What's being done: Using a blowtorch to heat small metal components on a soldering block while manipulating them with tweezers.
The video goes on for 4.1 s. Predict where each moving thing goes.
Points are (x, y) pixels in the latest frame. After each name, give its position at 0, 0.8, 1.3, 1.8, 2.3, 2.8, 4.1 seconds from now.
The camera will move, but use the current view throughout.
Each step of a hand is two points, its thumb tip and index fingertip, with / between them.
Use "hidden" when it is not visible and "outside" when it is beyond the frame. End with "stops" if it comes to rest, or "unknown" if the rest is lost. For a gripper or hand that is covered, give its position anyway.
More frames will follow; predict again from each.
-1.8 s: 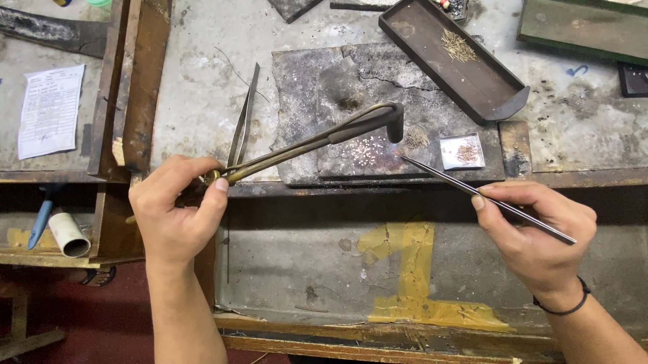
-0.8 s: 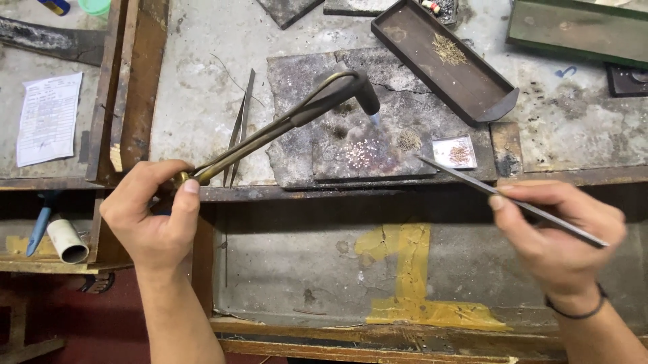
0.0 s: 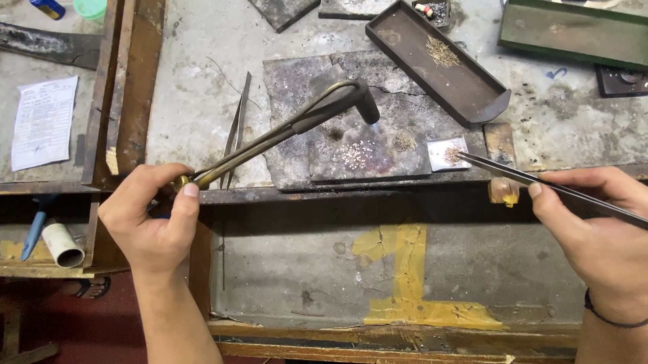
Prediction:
brass blowtorch: (261, 144) (265, 145) (266, 145) (266, 145) (269, 151) (284, 163) (283, 162)
long steel tweezers with lettering: (557, 188) (481, 197) (494, 202) (486, 201) (482, 208) (480, 207) (474, 206)
left hand: (189, 184)/(189, 172) (192, 182)/(191, 171) (193, 181)/(192, 172) (194, 181)/(192, 172) (197, 184)/(197, 173) (215, 186)/(216, 179) (214, 185)/(214, 177)
right hand: (538, 181)/(548, 178) (470, 193)/(481, 188) (481, 194)/(492, 191) (474, 194)/(486, 192) (469, 202)/(479, 197) (467, 201)/(479, 198) (463, 199)/(474, 196)

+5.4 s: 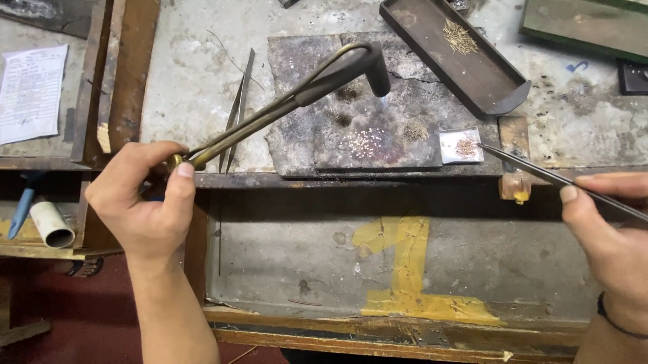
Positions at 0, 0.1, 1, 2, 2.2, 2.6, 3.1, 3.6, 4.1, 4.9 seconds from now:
brass blowtorch: (262, 117) (263, 119) (256, 112) (255, 112) (262, 115) (267, 126) (266, 128) (277, 129) (283, 130) (282, 131)
long steel tweezers with lettering: (567, 184) (566, 181) (455, 250) (507, 224) (516, 205) (490, 198) (492, 199) (467, 187) (459, 186) (458, 188)
left hand: (183, 162)/(183, 151) (185, 163)/(185, 152) (176, 162)/(177, 156) (174, 164)/(175, 158) (182, 162)/(183, 154) (186, 164)/(184, 157) (187, 165)/(182, 157) (199, 163)/(197, 154) (204, 162)/(204, 154) (204, 163)/(203, 153)
right hand: (572, 187)/(580, 184) (563, 181)/(576, 177) (447, 264)/(449, 252) (496, 225)/(510, 223) (504, 196)/(520, 197) (481, 195)/(497, 192) (482, 196)/(497, 193) (462, 185)/(475, 184) (455, 183)/(468, 184) (453, 186)/(463, 187)

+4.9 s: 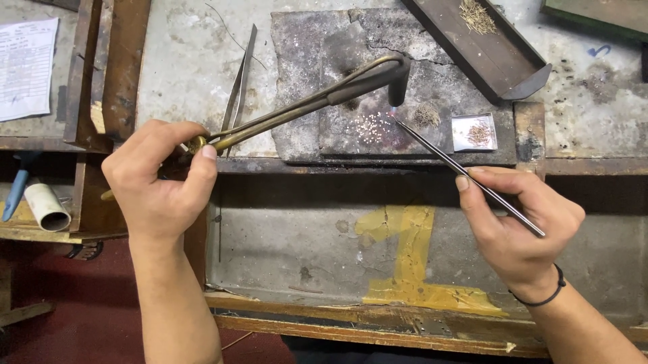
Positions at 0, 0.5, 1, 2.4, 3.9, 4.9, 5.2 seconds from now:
brass blowtorch: (287, 113) (286, 113) (278, 100) (265, 95) (268, 97) stops
long steel tweezers with lettering: (470, 178) (470, 176) (469, 176) (523, 188) (496, 191) stops
left hand: (204, 145)/(203, 134) (203, 145)/(202, 135) (194, 140)/(194, 130) (182, 144)/(182, 134) stops
right hand: (465, 175)/(475, 177) (463, 173)/(479, 174) (464, 174)/(479, 175) (510, 182)/(535, 183) (486, 186)/(504, 188) stops

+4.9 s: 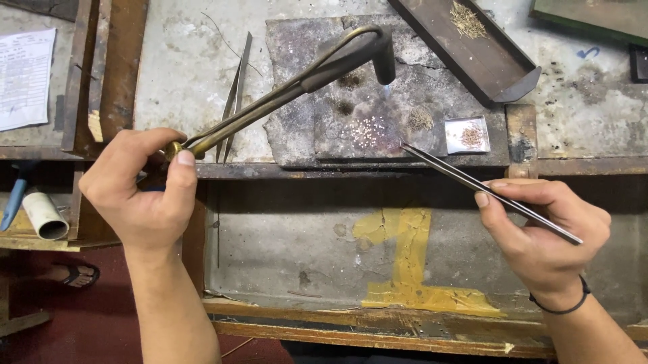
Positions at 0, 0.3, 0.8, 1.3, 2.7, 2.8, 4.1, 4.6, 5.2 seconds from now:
brass blowtorch: (266, 105) (266, 107) (277, 117) (280, 121) (283, 123) (282, 123) (280, 120) (281, 120) (278, 115)
long steel tweezers with lettering: (491, 193) (487, 194) (463, 173) stops
left hand: (182, 150)/(181, 139) (183, 151)/(182, 140) (199, 149)/(197, 140) (201, 152)/(200, 143) (202, 153)/(201, 144) (202, 153)/(202, 144) (200, 149)/(200, 141) stops
right hand: (480, 188)/(501, 189) (481, 188)/(496, 188) (459, 172)/(474, 172) (462, 171)/(476, 172) (464, 169)/(480, 169) (465, 169)/(480, 170) (463, 169)/(479, 171) (467, 169)/(481, 171) (461, 169)/(479, 171)

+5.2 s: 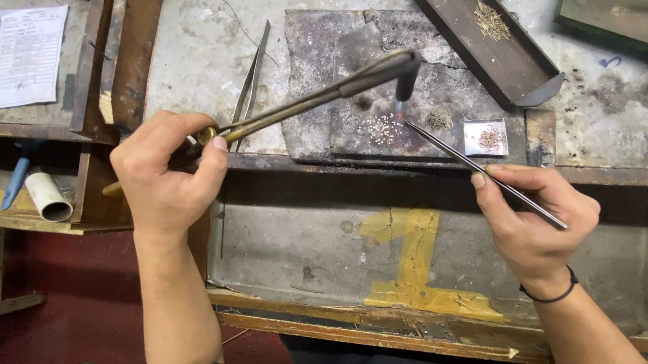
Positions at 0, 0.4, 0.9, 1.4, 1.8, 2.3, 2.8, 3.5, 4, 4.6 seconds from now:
brass blowtorch: (298, 106) (297, 107) (300, 110) (292, 97) (277, 86) (278, 92) (280, 94) (285, 95) (284, 100) (260, 77)
long steel tweezers with lettering: (485, 174) (482, 172) (479, 172) (479, 171) (561, 190) (591, 188) (587, 184) (512, 193) (493, 179) (484, 161)
left hand: (214, 135)/(213, 127) (212, 137)/(213, 128) (215, 138)/(216, 130) (203, 134)/(206, 125) (193, 131)/(191, 119) (201, 132)/(197, 123) (198, 132)/(197, 122) (200, 133)/(198, 123) (199, 135)/(198, 124) (178, 127)/(177, 116)
right hand: (479, 171)/(498, 174) (476, 169)/(493, 172) (476, 170)/(492, 173) (475, 169)/(490, 172) (546, 178)/(570, 181) (582, 185)/(600, 184) (586, 184)/(606, 182) (502, 188)/(522, 185) (485, 174)/(497, 174) (477, 159)/(491, 156)

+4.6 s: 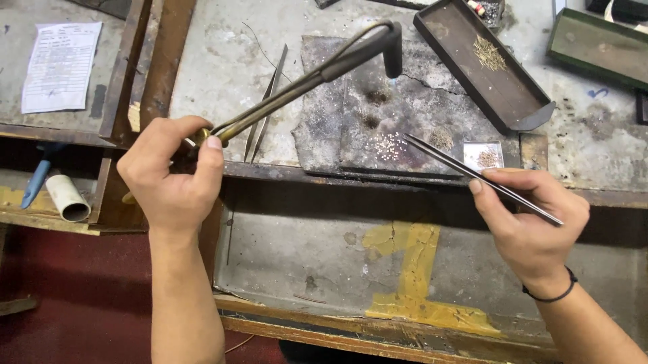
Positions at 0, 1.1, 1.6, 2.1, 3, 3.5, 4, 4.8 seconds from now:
brass blowtorch: (285, 96) (291, 106) (290, 102) (296, 106) (314, 136) (320, 143) stops
long steel tweezers with lettering: (484, 180) (511, 198) (497, 184) (492, 177) (516, 205) stops
left hand: (210, 137)/(209, 128) (215, 140)/(213, 132) (212, 141)/(211, 131) (214, 143)/(212, 132) (240, 150)/(237, 142) (248, 153)/(244, 145) stops
right hand: (477, 178)/(490, 175) (501, 197)/(516, 188) (494, 180)/(504, 179) (489, 174)/(497, 173) (510, 209)/(521, 206) (507, 208)/(518, 210) stops

